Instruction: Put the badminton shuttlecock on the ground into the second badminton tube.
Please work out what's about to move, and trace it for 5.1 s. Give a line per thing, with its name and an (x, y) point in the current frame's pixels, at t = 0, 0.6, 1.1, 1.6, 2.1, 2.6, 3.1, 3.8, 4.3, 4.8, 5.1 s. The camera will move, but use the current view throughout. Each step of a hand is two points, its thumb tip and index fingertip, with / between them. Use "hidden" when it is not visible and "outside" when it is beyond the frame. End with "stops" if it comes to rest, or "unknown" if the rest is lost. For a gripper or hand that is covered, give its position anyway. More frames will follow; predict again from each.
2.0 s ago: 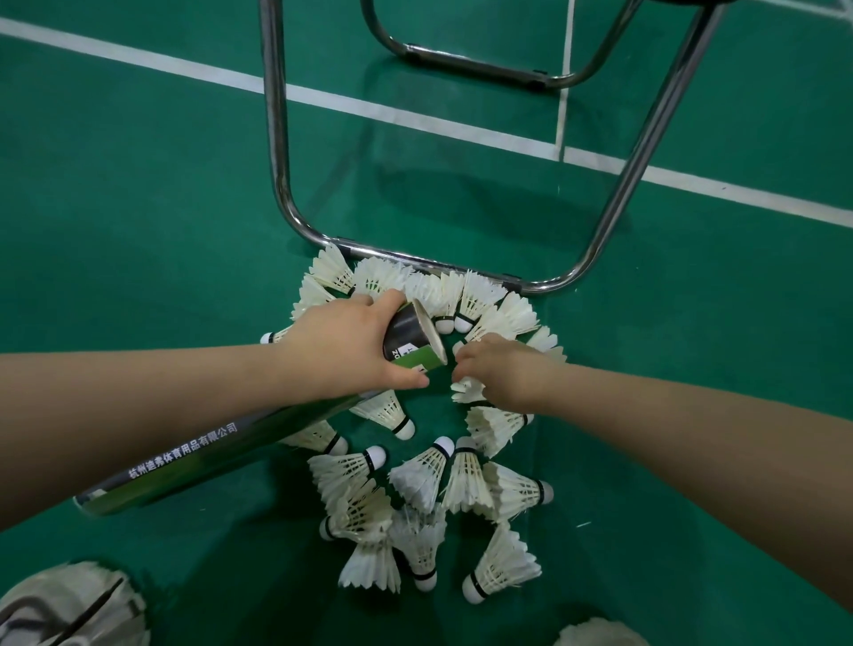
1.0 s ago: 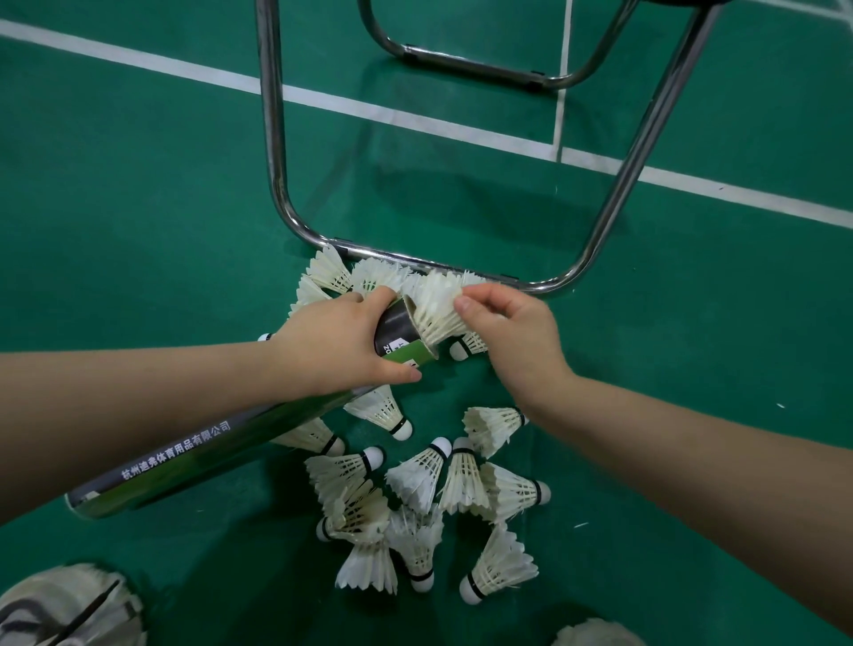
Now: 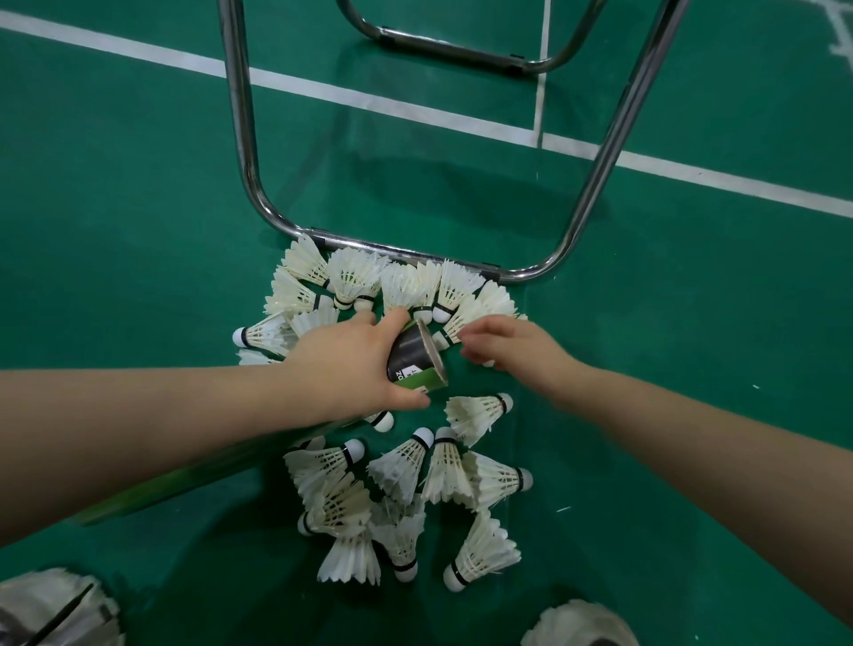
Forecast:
green shuttlecock tube with white lettering: (253, 442) (261, 453) (239, 451) (241, 454) (269, 480) (278, 438) (284, 437) (273, 437) (252, 449) (228, 455) (173, 473)
white feather shuttlecock: (477, 414) (474, 423) (462, 343) (439, 366) hidden hidden hidden hidden hidden hidden hidden
white feather shuttlecock: (516, 343) (516, 343) (516, 343) (516, 343) (516, 343) (516, 343) (515, 343) (496, 339) hidden hidden hidden
left hand: (434, 395)/(407, 323) (441, 411)/(412, 343) (421, 395)/(392, 320) (428, 405)/(403, 335) (450, 461)/(437, 383) (460, 393)/(430, 324) (464, 391)/(431, 326) (460, 389)/(426, 323) (439, 404)/(411, 335) (412, 412)/(388, 338) (368, 392)/(347, 291)
right hand: (458, 337)/(452, 339) (489, 406)/(470, 388) (481, 332)/(469, 319) (449, 363)/(434, 375) (430, 478)/(405, 460) (505, 320)/(500, 327) (501, 351)/(532, 299) (498, 338)/(505, 305) (422, 411)/(388, 384) (375, 428)/(367, 365) (307, 425)/(316, 385)

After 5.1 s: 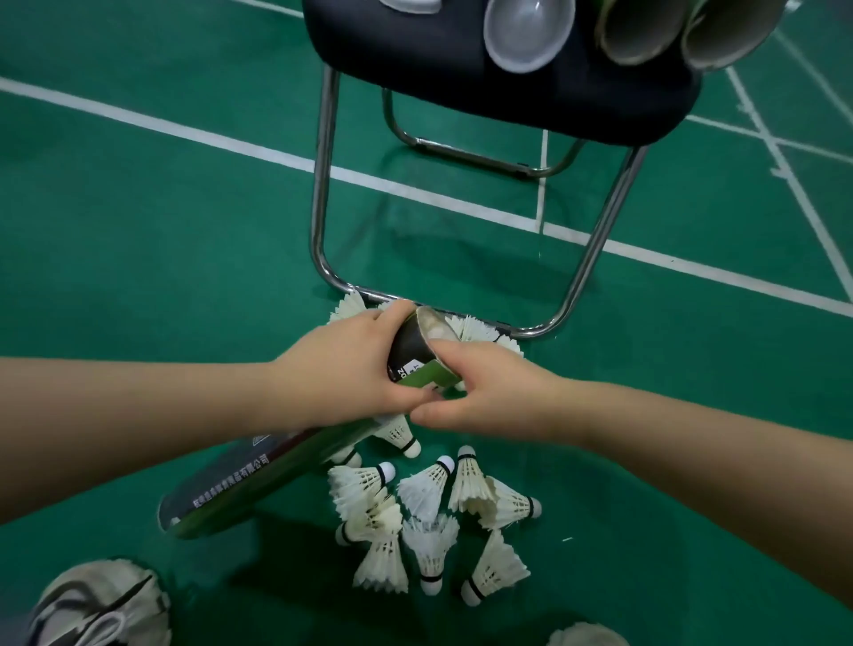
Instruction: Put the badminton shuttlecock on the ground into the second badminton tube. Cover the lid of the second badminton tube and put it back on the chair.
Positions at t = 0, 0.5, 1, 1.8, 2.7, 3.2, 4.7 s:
green shuttlecock tube with white lettering: (304, 440) (154, 330) (181, 38) (306, 154) (306, 170) (272, 195) (330, 268)
white plastic tube lid: hidden outside outside (397, 2) outside outside (428, 36)
left hand: (441, 390)/(424, 324) (367, 213)/(322, 99) outside (356, 65)/(310, 10) (428, 74)/outside (472, 104)/outside (503, 216)/outside
right hand: (403, 408)/(408, 383) (251, 270)/(260, 81) outside outside outside outside outside

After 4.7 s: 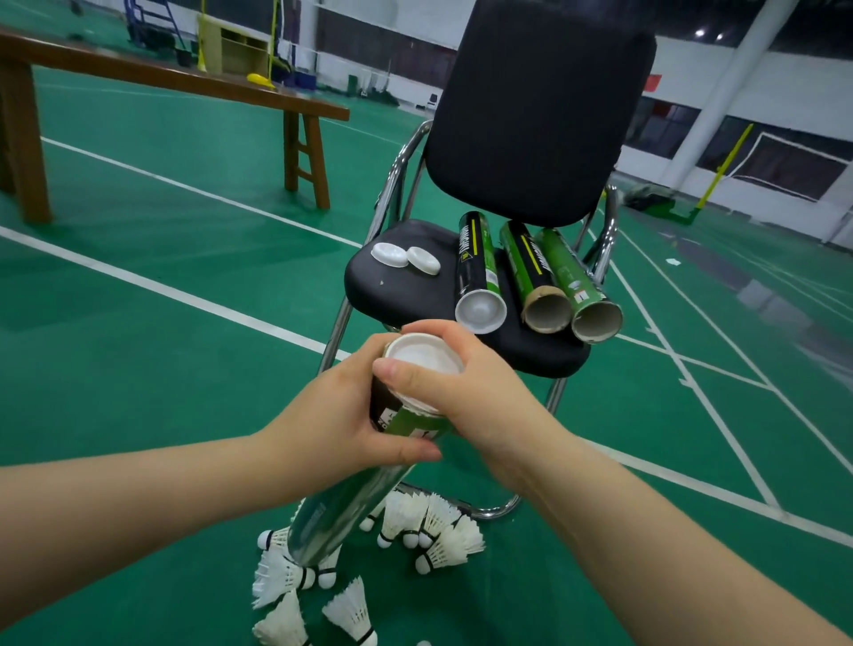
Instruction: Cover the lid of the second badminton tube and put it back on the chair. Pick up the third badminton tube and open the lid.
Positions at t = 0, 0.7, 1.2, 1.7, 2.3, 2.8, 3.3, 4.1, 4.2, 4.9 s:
green shuttlecock tube with white lettering: (367, 473) (503, 118) (549, 215) (520, 258) (508, 268) (509, 270) (504, 274) hidden hidden (487, 303)
green and black tube with taped rim: (530, 270) (530, 270) (530, 270) (530, 270) (530, 270) (546, 266) (559, 258) (522, 221) (487, 237) (230, 469)
white plastic tube lid: (422, 365) (537, 109) (562, 218) (514, 314) (506, 330) (508, 329) (504, 324) hidden hidden (501, 336)
left hand: (450, 457)/(439, 350) (543, 194)/(552, 13) (565, 257)/(595, 144) (504, 302)/(530, 250) (497, 334)/(514, 272) (510, 306)/(528, 278) (504, 295)/(522, 272) (574, 321)/(594, 239) (555, 344)/(581, 254) (321, 539)/(343, 468)
right hand: (368, 369)/(392, 328) (461, 136)/outside (526, 241)/(590, 146) (509, 317)/(527, 273) (502, 348)/(511, 294) (536, 324)/(546, 284) (553, 295)/(567, 266) (594, 330)/(606, 255) (587, 360)/(603, 277) (336, 537)/(345, 478)

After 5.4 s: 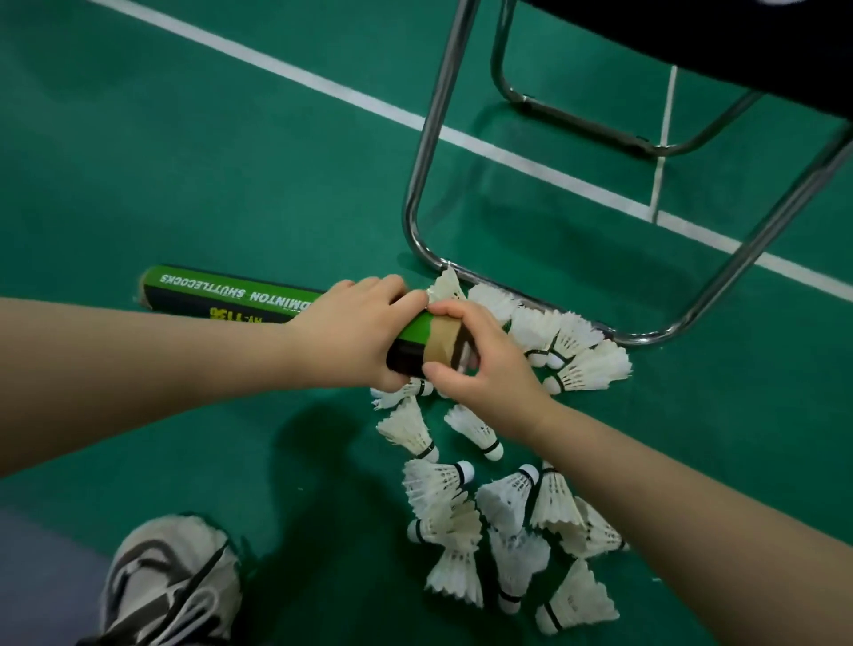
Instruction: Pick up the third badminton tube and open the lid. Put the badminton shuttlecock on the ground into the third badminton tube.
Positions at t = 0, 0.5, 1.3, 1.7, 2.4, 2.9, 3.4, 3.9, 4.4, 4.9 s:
green and black tube with taped rim: (304, 317) (287, 349) (307, 376) (303, 392) (265, 372) (249, 375) (250, 393) (265, 406) (231, 402) (223, 405)
white feather shuttlecock: (473, 430) (470, 422) (449, 341) hidden hidden hidden hidden hidden hidden hidden
white feather shuttlecock: (449, 366) (449, 366) (449, 366) (449, 366) (449, 366) (451, 342) (396, 328) hidden hidden hidden
left hand: (404, 377)/(412, 313) (383, 395)/(387, 337) (389, 401)/(380, 348) (398, 411)/(383, 354) (363, 381)/(347, 330) (348, 383)/(331, 329) (362, 386)/(341, 336) (377, 415)/(362, 357) (338, 397)/(315, 348) (336, 401)/(314, 351)
right hand: (422, 364)/(423, 308) (454, 419)/(452, 390) (456, 327)/(451, 350) (393, 407)/(374, 398) (466, 337)/(453, 319) (465, 325)/(464, 327) (396, 325)/(401, 334) (361, 409)/(346, 407) (398, 417)/(391, 405) (408, 388)/(412, 396)

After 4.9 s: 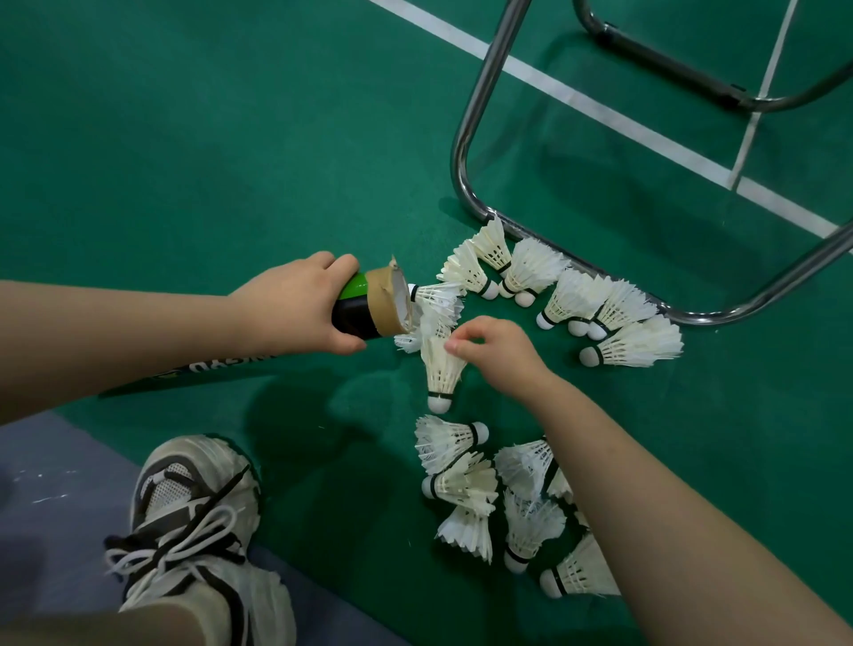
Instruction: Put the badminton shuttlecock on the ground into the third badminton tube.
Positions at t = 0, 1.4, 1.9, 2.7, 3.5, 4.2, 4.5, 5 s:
green and black tube with taped rim: (253, 330) (266, 337) (274, 336) (286, 333) (289, 318) (304, 326) (307, 316) (288, 302)
white feather shuttlecock: (443, 366) hidden (562, 413) stops
white feather shuttlecock: (412, 336) (508, 337) (483, 288) hidden hidden hidden hidden hidden
white feather shuttlecock: (437, 301) (437, 301) (437, 301) hidden (473, 278) hidden hidden hidden
left hand: (367, 344)/(347, 289) (375, 351)/(356, 297) (384, 352)/(367, 297) (398, 355)/(386, 299) (405, 336)/(387, 279) (431, 339)/(411, 282) (438, 323)/(416, 267) (426, 295)/(398, 243)
right hand: (441, 339)/(444, 348) (502, 336)/(528, 325) (506, 278)/(509, 255) (385, 323)/(379, 319) (497, 275)/(487, 259) (417, 300)/(408, 306) (474, 239)/(468, 273) (466, 292)/(455, 235)

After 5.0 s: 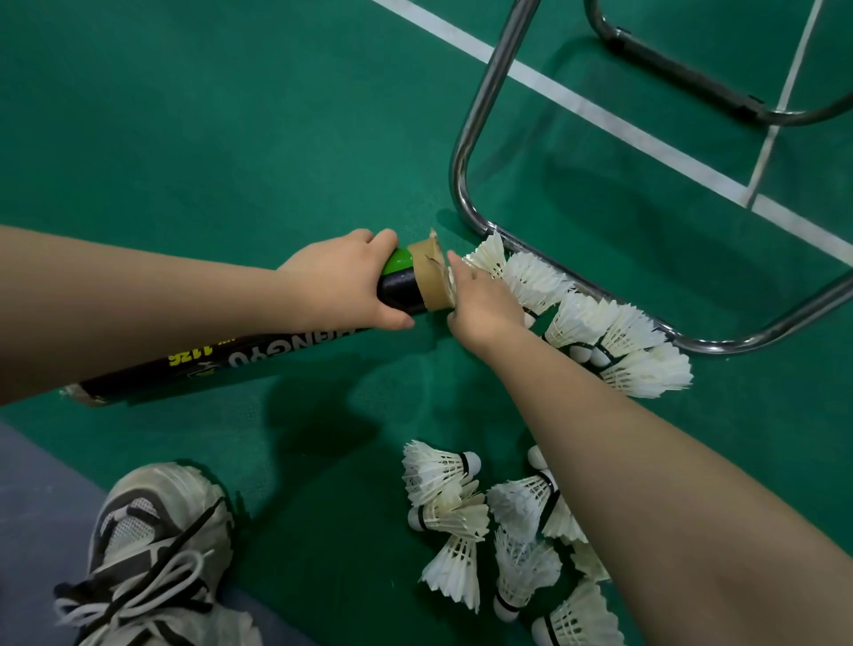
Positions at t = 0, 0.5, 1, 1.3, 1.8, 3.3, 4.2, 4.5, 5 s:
green and black tube with taped rim: (264, 326) (268, 331) (267, 333) (282, 341) (327, 364) (315, 356) (477, 320) (455, 329) (402, 345)
white feather shuttlecock: (532, 281) (553, 282) (521, 285) (519, 279) hidden hidden hidden hidden hidden
white feather shuttlecock: (572, 321) (572, 321) (572, 321) (572, 321) (572, 321) (572, 321) (572, 321) (572, 321) (618, 372)
left hand: (416, 321)/(388, 263) (421, 325)/(392, 266) (420, 329)/(392, 269) (439, 342)/(411, 282) (474, 383)/(454, 317) (464, 367)/(440, 302) (618, 393)/(622, 317) (577, 382)/(571, 316) (526, 380)/(518, 318)
right hand: (462, 312)/(451, 251) (487, 279)/(496, 233) (537, 275)/(536, 308) (539, 265)/(519, 297) (466, 343)/(457, 352) (555, 281)/(561, 304) (660, 371)/(608, 349) (640, 390)/(623, 369) (635, 356)/(625, 352)

